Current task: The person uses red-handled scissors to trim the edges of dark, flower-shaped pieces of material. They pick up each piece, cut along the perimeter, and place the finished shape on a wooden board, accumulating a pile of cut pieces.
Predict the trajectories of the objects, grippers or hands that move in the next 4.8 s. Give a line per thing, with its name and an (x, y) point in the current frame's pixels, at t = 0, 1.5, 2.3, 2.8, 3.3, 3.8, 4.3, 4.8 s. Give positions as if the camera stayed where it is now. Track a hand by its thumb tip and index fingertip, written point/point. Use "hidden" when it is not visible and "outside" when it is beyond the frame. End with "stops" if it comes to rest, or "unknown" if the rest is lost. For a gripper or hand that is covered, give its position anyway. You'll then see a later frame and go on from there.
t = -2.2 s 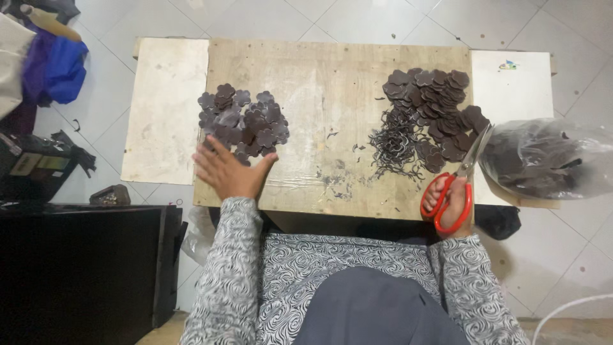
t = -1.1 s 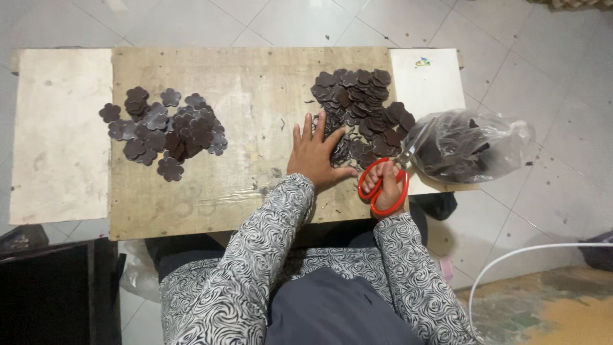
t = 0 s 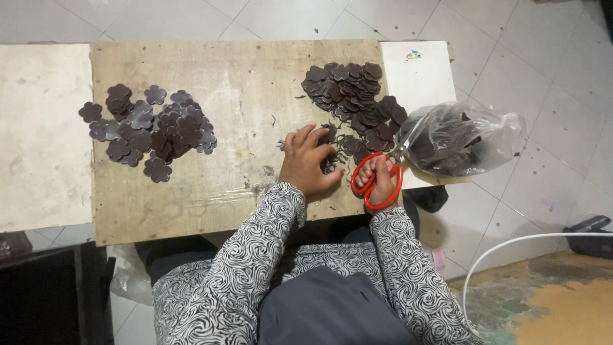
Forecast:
red-handled scissors: (392, 157) (391, 156) (391, 157) (390, 156) (378, 135) (414, 169) (355, 194) (345, 199)
dark brown flower-shaped piece: hidden hidden hidden (320, 118) (320, 139) (330, 171) (315, 152) (326, 167)
left hand: (336, 168)/(330, 153) (336, 149)/(330, 125) (343, 141)/(338, 133) (313, 122)/(313, 112) (302, 147)/(303, 129) (316, 182)/(313, 155) (309, 156)/(311, 147) (324, 170)/(327, 165)
right hand: (384, 151)/(374, 165) (380, 148)/(371, 165) (380, 149)/(371, 165) (377, 149)/(371, 164) (366, 137)/(347, 152) (351, 178)/(371, 180) (324, 218)/(324, 207) (326, 218)/(314, 213)

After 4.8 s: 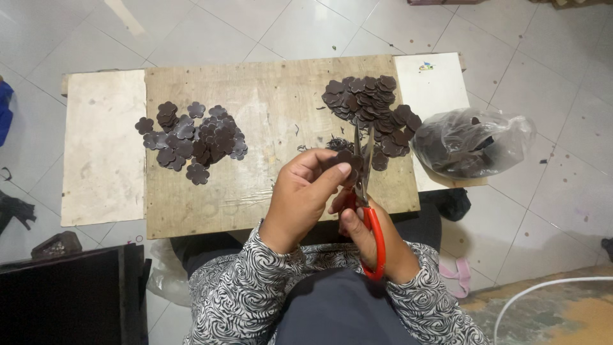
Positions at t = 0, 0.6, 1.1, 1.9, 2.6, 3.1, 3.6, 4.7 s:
dark brown flower-shaped piece: (345, 167) (342, 162) (342, 163) (342, 154) (344, 155) (343, 154) (336, 152) (332, 154)
left hand: (343, 168)/(346, 164) (338, 168)/(341, 158) (342, 167)/(337, 168) (344, 160)/(335, 162) (347, 160)/(342, 159) (345, 160)/(343, 158) (337, 159)/(330, 156) (330, 158)/(323, 157)
right hand: (345, 212)/(334, 210) (343, 225)/(331, 210) (344, 218)/(333, 205) (344, 215)/(332, 212) (349, 203)/(327, 199) (354, 204)/(333, 206) (354, 205)/(339, 213) (351, 209)/(339, 218)

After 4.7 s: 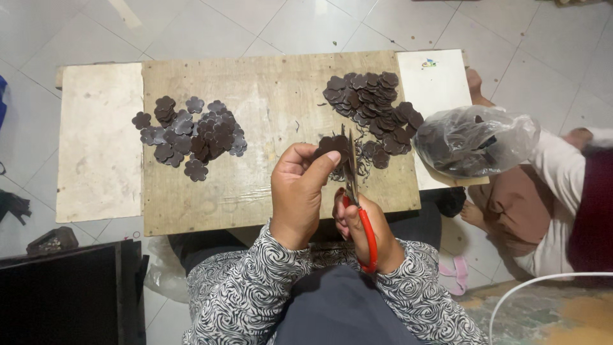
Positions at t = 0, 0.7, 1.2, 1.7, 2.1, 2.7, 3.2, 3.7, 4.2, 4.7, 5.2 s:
red-handled scissors: (353, 196) (356, 195) (354, 197) (353, 198) (352, 202) (353, 202) (350, 204) stops
dark brown flower-shaped piece: (333, 151) (339, 154) (335, 152) (334, 152) (334, 158) (333, 156) (333, 156) (334, 160) (334, 159) (334, 162) (337, 164)
left hand: (332, 156)/(325, 154) (339, 161)/(333, 158) (332, 158)/(326, 153) (337, 161)/(341, 159) (338, 169)/(338, 170) (336, 168)/(331, 174) (332, 165)/(333, 167) (334, 171)/(330, 174) (333, 168)/(329, 174) (333, 173)/(333, 176) (336, 172)/(331, 183)
right hand: (352, 208)/(340, 217) (356, 206)/(339, 215) (353, 209)/(341, 218) (352, 211)/(339, 220) (357, 218)/(339, 223) (352, 216)/(340, 222) (351, 220)/(338, 225) (353, 223)/(338, 227) (349, 218)/(340, 228) (348, 225)/(330, 224) (354, 227)/(330, 222)

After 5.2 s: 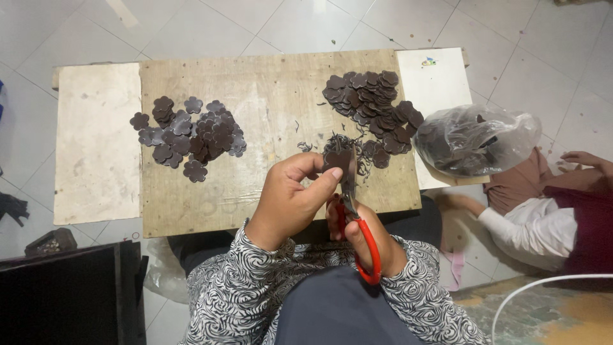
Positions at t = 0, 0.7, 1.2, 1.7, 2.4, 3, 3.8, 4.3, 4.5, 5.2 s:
dark brown flower-shaped piece: (337, 164) (340, 171) (340, 168) (342, 174) stops
left hand: (336, 172)/(332, 184) (339, 176)/(339, 175) (339, 173)/(337, 170) (340, 177)/(343, 175) (342, 179)/(343, 181) (340, 177)/(341, 179) (344, 181)/(342, 185) (346, 179)/(344, 182) (348, 177)/(346, 183) (341, 176)/(343, 178)
right hand: (356, 227)/(331, 222) (355, 232)/(328, 218) (359, 232)/(328, 216) (365, 232)/(331, 222) (365, 229)/(334, 220) (363, 234)/(329, 222) (365, 231)/(337, 228) (362, 222)/(340, 221) (359, 219)/(339, 215) (358, 217)/(344, 222)

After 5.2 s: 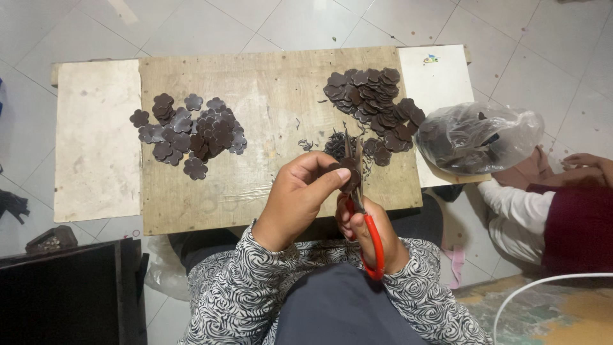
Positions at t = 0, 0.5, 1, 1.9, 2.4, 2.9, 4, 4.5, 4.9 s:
dark brown flower-shaped piece: (344, 175) (339, 172) (334, 169) (331, 165) stops
left hand: (342, 173)/(344, 176) (337, 170)/(340, 171) (333, 166)/(335, 167) (332, 163)/(333, 165) (336, 164)/(335, 166) (333, 163)/(335, 164) (334, 164)/(342, 164) (338, 168)/(344, 169) (332, 163)/(336, 170)

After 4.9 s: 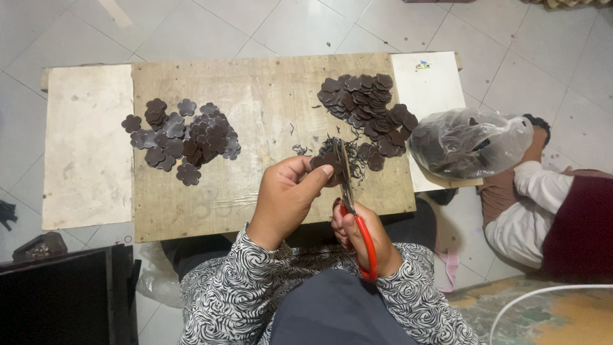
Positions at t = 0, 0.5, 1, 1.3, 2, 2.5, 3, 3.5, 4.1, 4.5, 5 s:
left hand: (326, 169)/(329, 175) (338, 170)/(340, 170) (334, 172)/(339, 173) (334, 171)/(338, 173) (330, 167)/(333, 174) (331, 171)/(332, 176) (327, 171)/(329, 178) (326, 168)/(329, 173) (329, 173)/(331, 175) (329, 171)/(332, 174) (332, 175)/(331, 185)

